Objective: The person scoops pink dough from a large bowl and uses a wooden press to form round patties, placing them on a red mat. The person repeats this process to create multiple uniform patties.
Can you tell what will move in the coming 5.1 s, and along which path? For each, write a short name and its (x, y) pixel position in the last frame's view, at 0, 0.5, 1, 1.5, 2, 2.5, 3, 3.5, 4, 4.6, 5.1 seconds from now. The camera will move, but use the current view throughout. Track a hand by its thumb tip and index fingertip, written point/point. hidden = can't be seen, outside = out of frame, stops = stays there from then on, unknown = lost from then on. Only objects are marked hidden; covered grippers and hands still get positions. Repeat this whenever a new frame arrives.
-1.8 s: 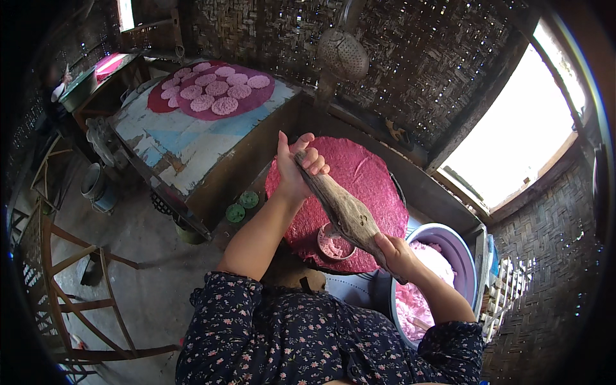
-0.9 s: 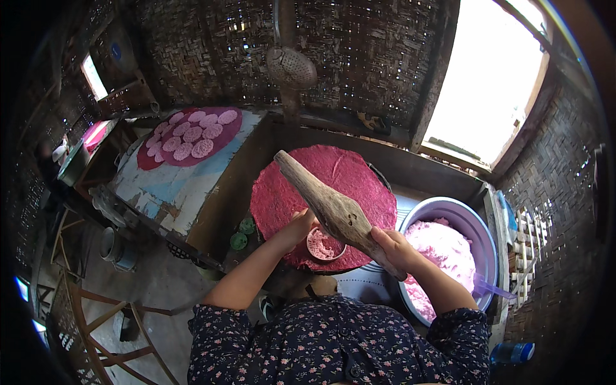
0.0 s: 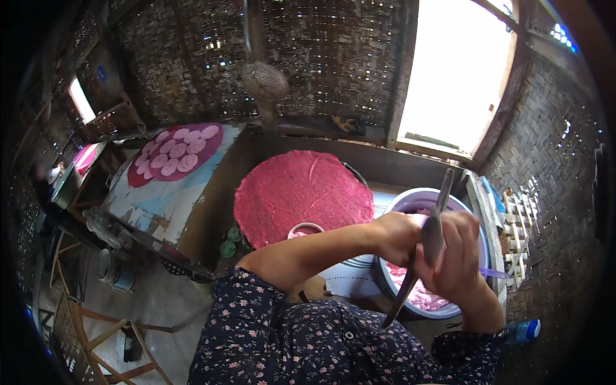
wooden press handle with white plunger: (432, 239) (504, 265) (422, 227) (363, 242) (383, 246) (374, 261) (387, 255) (403, 253) (399, 257) (412, 249) (416, 262)
wooden press handle with metal barrel: (418, 252) (396, 227) (344, 179) (291, 188) (324, 200) (408, 231) (414, 226) (409, 215) (407, 221) (410, 209) (423, 216)
flat wooden spatula: hidden (458, 288) (453, 300) (451, 307) (442, 314) (483, 266) (497, 252) (488, 229) (491, 244) (465, 234) (466, 232)
left hand: (413, 257)/(409, 248) (400, 240)/(413, 225) (359, 197)/(363, 179) (306, 233)/(311, 182) (346, 234)/(350, 216) (410, 243)/(411, 224) (416, 243)/(427, 216) (411, 226)/(417, 206) (409, 234)/(415, 212) (420, 205)/(419, 194) (429, 216)/(431, 210)
right hand: (425, 249)/(437, 221) (544, 266)/(558, 262) (431, 294)/(440, 296) (435, 301)/(436, 303) (425, 307)/(432, 311) (490, 278)/(490, 268) (450, 243)/(455, 229) (495, 234)/(504, 233) (449, 236)/(452, 227) (469, 248)/(476, 243) (466, 242)/(473, 238)

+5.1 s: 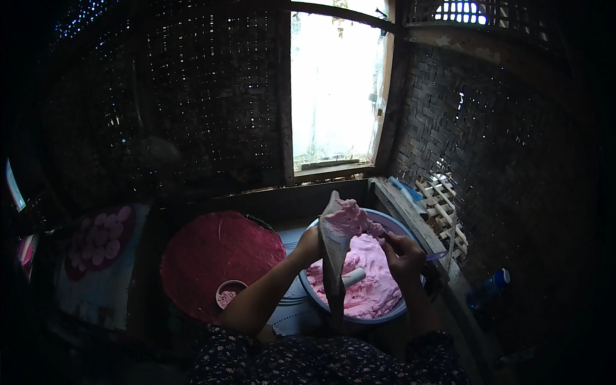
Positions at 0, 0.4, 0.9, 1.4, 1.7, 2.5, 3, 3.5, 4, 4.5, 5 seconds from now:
wooden press handle with white plunger: (345, 281) (326, 275) (304, 277) (195, 211) (182, 210) (220, 241) (227, 258) (241, 254) (234, 267) (233, 256) (163, 271)
wooden press handle with metal barrel: (334, 239) (300, 219) (225, 250) (200, 247) (202, 244) (212, 269) (219, 278) (233, 273) (223, 285) (224, 277) (197, 283)
flat wooden spatula: (383, 236) (391, 269) (386, 301) stops
left hand: (338, 237)/(340, 230) (312, 233)/(317, 220) (245, 243)/(245, 219) (216, 265)/(212, 242) (216, 256)/(210, 237) (154, 212)/(177, 193) (161, 232)/(176, 225) (180, 226)/(195, 227) (170, 233)/(183, 237) (166, 228)/(186, 221) (176, 275)/(179, 260)
right hand: (384, 245)/(389, 239) (386, 271)/(391, 268) (355, 267)/(300, 283) (216, 280)/(197, 223) (206, 270)/(184, 216) (263, 255)/(255, 284) (261, 273)/(264, 286) (267, 269)/(282, 284) (263, 288)/(277, 297) (263, 278)/(265, 284) (250, 278)/(258, 277)

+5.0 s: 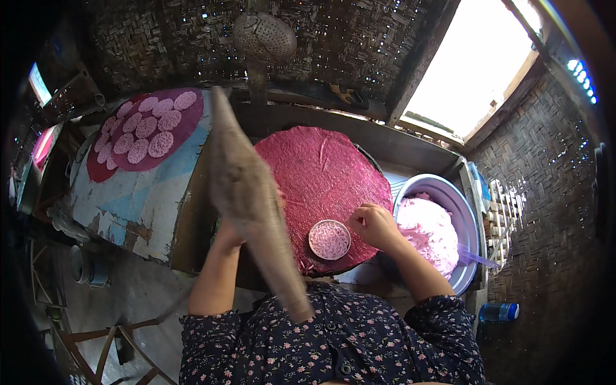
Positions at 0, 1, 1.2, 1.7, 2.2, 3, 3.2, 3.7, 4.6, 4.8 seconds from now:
wooden press handle with white plunger: (245, 193) (192, 209) (190, 205) (224, 193) (315, 180) (298, 182) (300, 177) (306, 198) (307, 179) (310, 156)
wooden press handle with metal barrel: (307, 225) (230, 223) (229, 221) (262, 213) (295, 205) (289, 203) (295, 198) (305, 216) (299, 200) (300, 181)
small round ring mold: (329, 240) (326, 232) (301, 217) (291, 225) stops
left hand: (266, 203)/(271, 181) (196, 196)/(231, 187) (199, 198)/(232, 187) (242, 209)/(236, 174) (196, 117)/(244, 92) (204, 138)/(227, 128) (211, 132)/(233, 130) (216, 151)/(240, 154) (199, 130)/(249, 110) (314, 197)/(314, 159)
right hand: (348, 222)/(354, 222) (348, 220)/(351, 219) (322, 202)/(325, 203) (307, 198)/(315, 188) (359, 192)/(330, 224) (333, 188)/(329, 218) (337, 184)/(343, 208) (343, 209)/(351, 232) (348, 197)/(343, 219) (347, 184)/(336, 202)

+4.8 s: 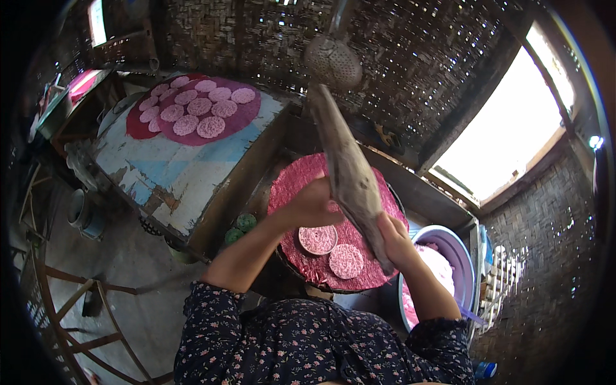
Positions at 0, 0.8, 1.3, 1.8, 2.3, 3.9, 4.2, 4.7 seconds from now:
wooden press handle with white plunger: (352, 181) (490, 254) (484, 273) (452, 282) (431, 278) (419, 293) (420, 288) (409, 291)
wooden press handle with metal barrel: (339, 200) (403, 243) (434, 211) (435, 233) (409, 231) (431, 268) (432, 259) (428, 256)
flat wooden spatula: (428, 328) (428, 328) (428, 328) (442, 332) (424, 333) (498, 303) (506, 287) (496, 292)
left hand: (351, 216)/(357, 184) (391, 249)/(391, 234) (456, 222)/(454, 211) (437, 263)/(444, 250) (409, 268)/(420, 250) (436, 276)/(436, 259) (436, 262)/(434, 249) (426, 267)/(432, 252)
right hand: (379, 214)/(363, 228) (474, 263)/(490, 230) (438, 294)/(456, 279) (438, 329)/(438, 327) (411, 326)/(411, 326) (476, 288)/(479, 280) (503, 293)/(510, 291) (489, 294)/(496, 291)

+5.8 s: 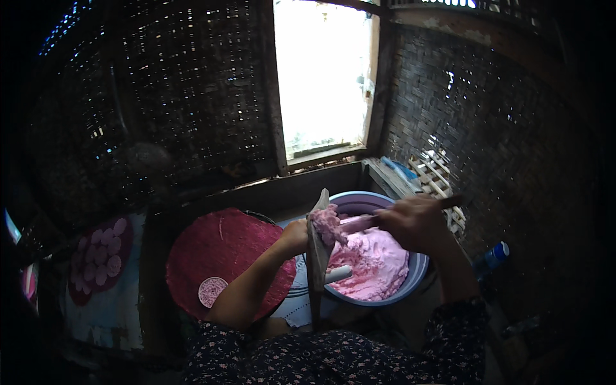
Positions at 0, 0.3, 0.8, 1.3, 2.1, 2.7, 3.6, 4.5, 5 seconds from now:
wooden press handle with white plunger: (331, 276) (348, 273) (352, 265) (345, 272) (273, 275) (163, 230) (180, 252) (171, 243) (210, 253)
wooden press handle with metal barrel: (319, 241) (330, 236) (335, 240) (329, 240) (171, 271) (166, 268) (166, 276) (170, 281) (206, 274)
flat wooden spatula: (390, 218) (357, 226) (372, 234) (370, 236) hidden hidden hidden hidden (323, 306)
left hand: (322, 243)/(321, 230) (338, 233)/(340, 216) (335, 236)/(330, 223) (327, 229)/(328, 225) (184, 274)/(175, 218) (184, 284)/(174, 262) (177, 274)/(160, 253) (108, 262)/(121, 197) (147, 244)/(154, 227)
right hand: (384, 224)/(385, 217) (366, 245)/(369, 237) (372, 240)/(378, 235) (368, 243)/(375, 236) (317, 260)/(246, 257) (201, 292)/(160, 237) (218, 261)/(220, 241) (251, 268)/(233, 287) (256, 264)/(260, 267)

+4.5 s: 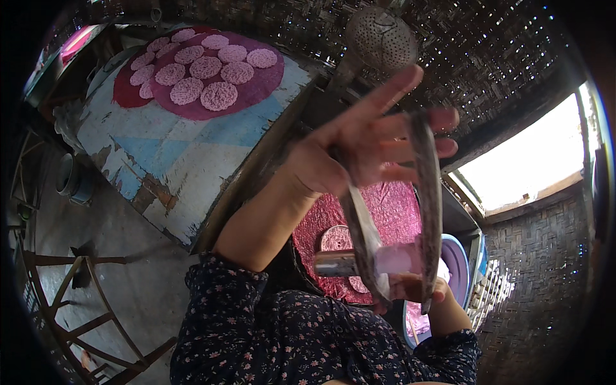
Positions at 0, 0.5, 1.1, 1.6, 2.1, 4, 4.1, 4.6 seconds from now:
wooden press handle with white plunger: (428, 221) (393, 222) (395, 230) (438, 201) (199, 192) (389, 185) (389, 186) (369, 169)
wooden press handle with metal barrel: (368, 245) (364, 232) (368, 239) (395, 211) (243, 206) (359, 199) (360, 201) (343, 178)
small round ring mold: (338, 242) (338, 242) (338, 242) (338, 242) (334, 245) (331, 208) stops
left hand: (338, 169)/(406, 77) (313, 124)/(351, 123) (321, 128)/(353, 137) (365, 230)/(384, 195) (255, 174)/(267, 185) (297, 100)/(334, 103) (296, 105)/(331, 109) (281, 83)/(310, 90)
right hand: (442, 297)/(381, 270) (421, 274)/(397, 258) (421, 282)/(397, 266) (442, 290)/(409, 253) (359, 240)/(362, 240) (419, 204)/(382, 229) (418, 207)/(384, 228) (394, 193)/(373, 213)

